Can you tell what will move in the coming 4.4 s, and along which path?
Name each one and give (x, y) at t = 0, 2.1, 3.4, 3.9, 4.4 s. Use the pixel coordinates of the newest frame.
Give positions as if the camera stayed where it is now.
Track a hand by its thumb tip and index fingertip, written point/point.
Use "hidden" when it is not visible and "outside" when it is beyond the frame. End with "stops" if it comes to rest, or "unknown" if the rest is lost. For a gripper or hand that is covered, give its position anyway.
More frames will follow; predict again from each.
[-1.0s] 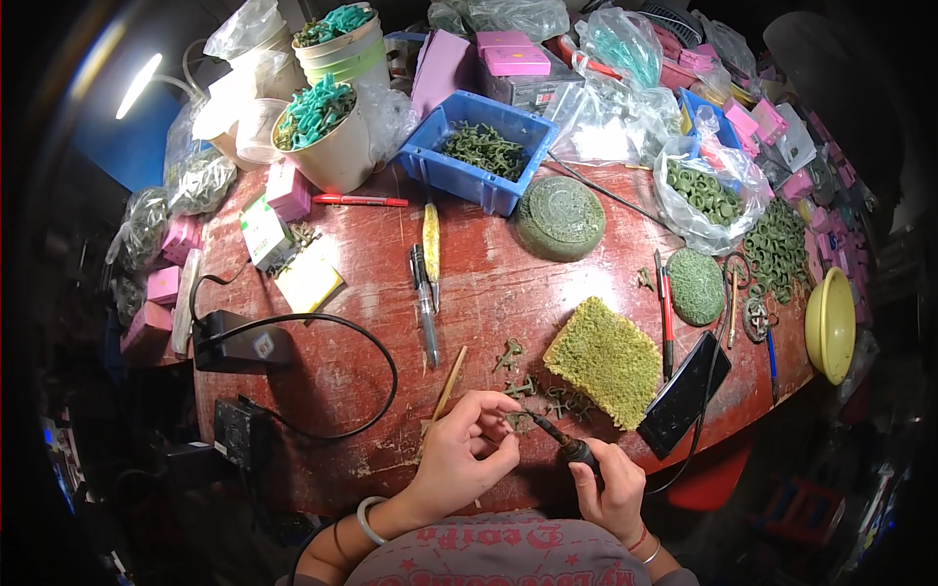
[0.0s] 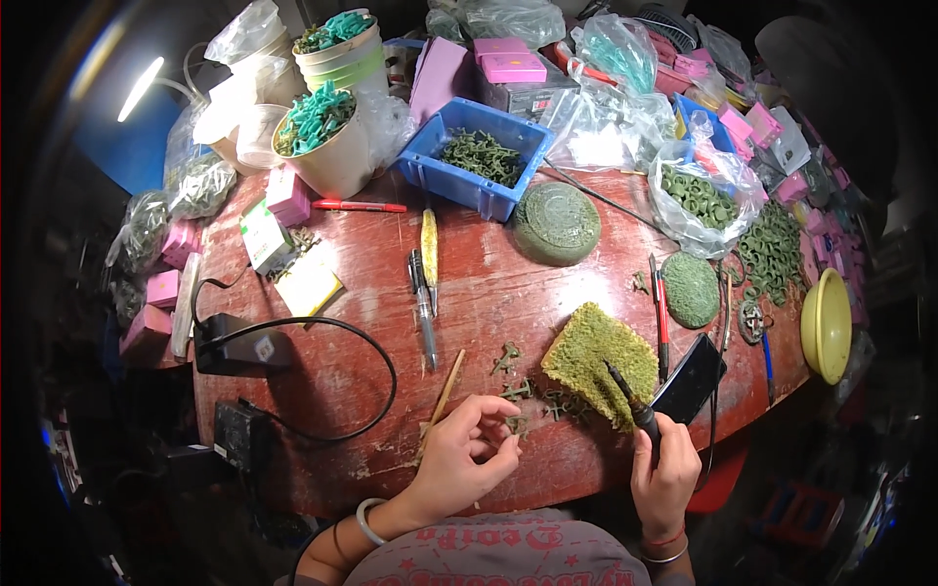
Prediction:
black soldering iron: (638, 409) (565, 449) (567, 452) (568, 452) (587, 448)
right hand: (642, 433)/(653, 419) (566, 468)/(583, 455) (567, 468)/(583, 456) (567, 468)/(584, 454) (582, 462)/(593, 451)

